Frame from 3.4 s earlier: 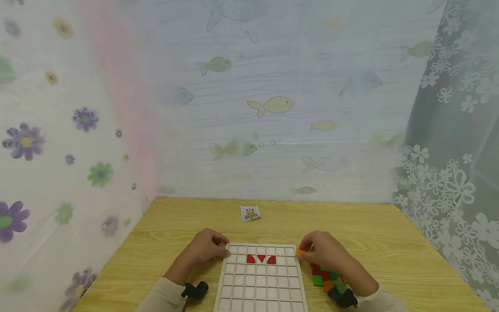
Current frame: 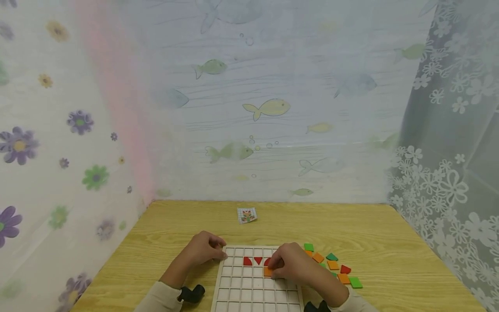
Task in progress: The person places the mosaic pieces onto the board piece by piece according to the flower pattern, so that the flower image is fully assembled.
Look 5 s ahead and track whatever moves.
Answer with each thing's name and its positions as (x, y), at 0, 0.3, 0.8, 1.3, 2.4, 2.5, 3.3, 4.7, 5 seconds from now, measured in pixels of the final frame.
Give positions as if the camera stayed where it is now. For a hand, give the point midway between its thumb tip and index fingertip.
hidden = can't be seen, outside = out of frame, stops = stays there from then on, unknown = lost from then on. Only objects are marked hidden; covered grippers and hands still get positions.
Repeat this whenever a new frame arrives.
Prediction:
orange square mosaic tile: (318, 257) (318, 257) hidden hidden (317, 256) (317, 256) (315, 253) (272, 257) (265, 262)
right hand: (265, 274) (267, 270) (283, 259) (299, 253) (310, 255) (311, 255) (308, 252) (267, 255) (261, 258)

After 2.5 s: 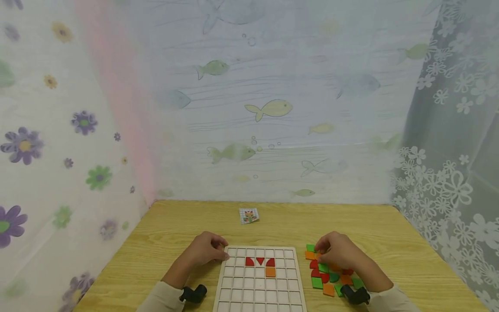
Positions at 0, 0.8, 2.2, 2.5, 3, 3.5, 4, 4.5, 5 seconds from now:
orange square mosaic tile: (319, 257) (317, 254) (274, 258) (267, 263) (261, 266) (260, 267) (259, 271) stops
right hand: (313, 256) (310, 252) (269, 255) (263, 259) (258, 264) (255, 264) (255, 267) stops

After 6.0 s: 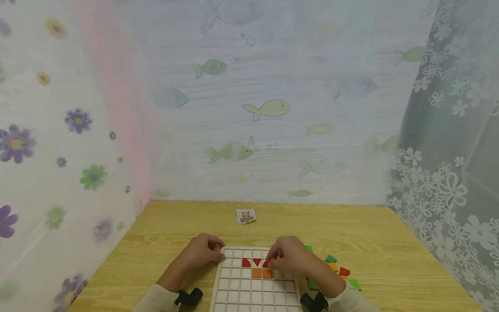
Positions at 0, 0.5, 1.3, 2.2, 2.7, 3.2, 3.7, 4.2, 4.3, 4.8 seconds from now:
orange square mosaic tile: (305, 254) (305, 254) (305, 254) (305, 254) (303, 252) (303, 252) (302, 253) (300, 250) (298, 250) (285, 245)
right hand: (263, 263) (279, 254) (290, 233) (295, 248) (295, 248) (296, 248) (295, 251) (293, 246) (291, 244) (277, 241)

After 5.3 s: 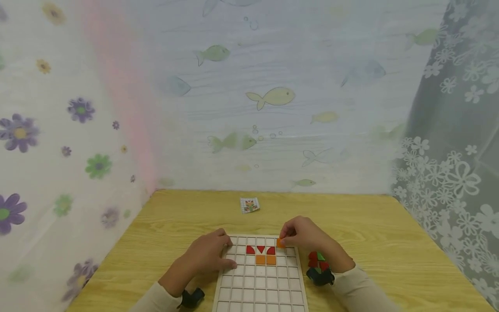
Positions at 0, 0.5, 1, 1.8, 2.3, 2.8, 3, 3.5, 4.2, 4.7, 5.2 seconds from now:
orange square mosaic tile: (281, 244) (269, 245) (259, 249) (251, 255) (250, 258) stops
right hand: (277, 241) (266, 242) (254, 248) (246, 252) (246, 256) (246, 257) (246, 257) (247, 257) (250, 255) (275, 250) (300, 246)

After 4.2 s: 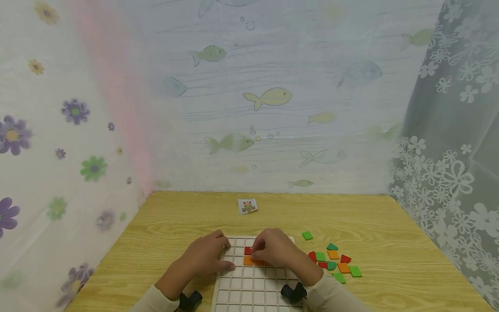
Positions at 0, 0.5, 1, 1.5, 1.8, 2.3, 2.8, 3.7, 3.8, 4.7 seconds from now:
dark green quarter-circle mosaic tile: (332, 247) (332, 247) (332, 247) (332, 247) (332, 247) (332, 247) (330, 246) (313, 246) (311, 246) (290, 255)
right hand: (248, 256) (273, 251) (299, 247) (319, 242) (327, 247) (328, 247) (327, 245) (309, 244) (307, 244) (285, 252)

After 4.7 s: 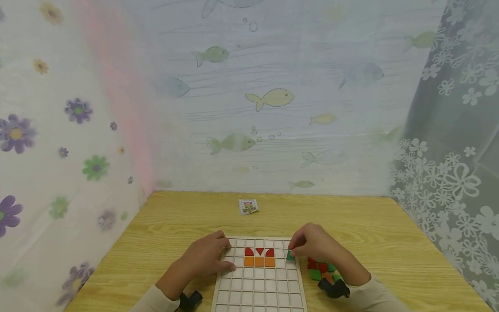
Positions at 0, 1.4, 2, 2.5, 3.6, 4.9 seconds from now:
dark green quarter-circle mosaic tile: (291, 256) (273, 273) stops
right hand: (286, 253) (269, 268) (268, 268) (267, 268) (268, 268) (300, 257)

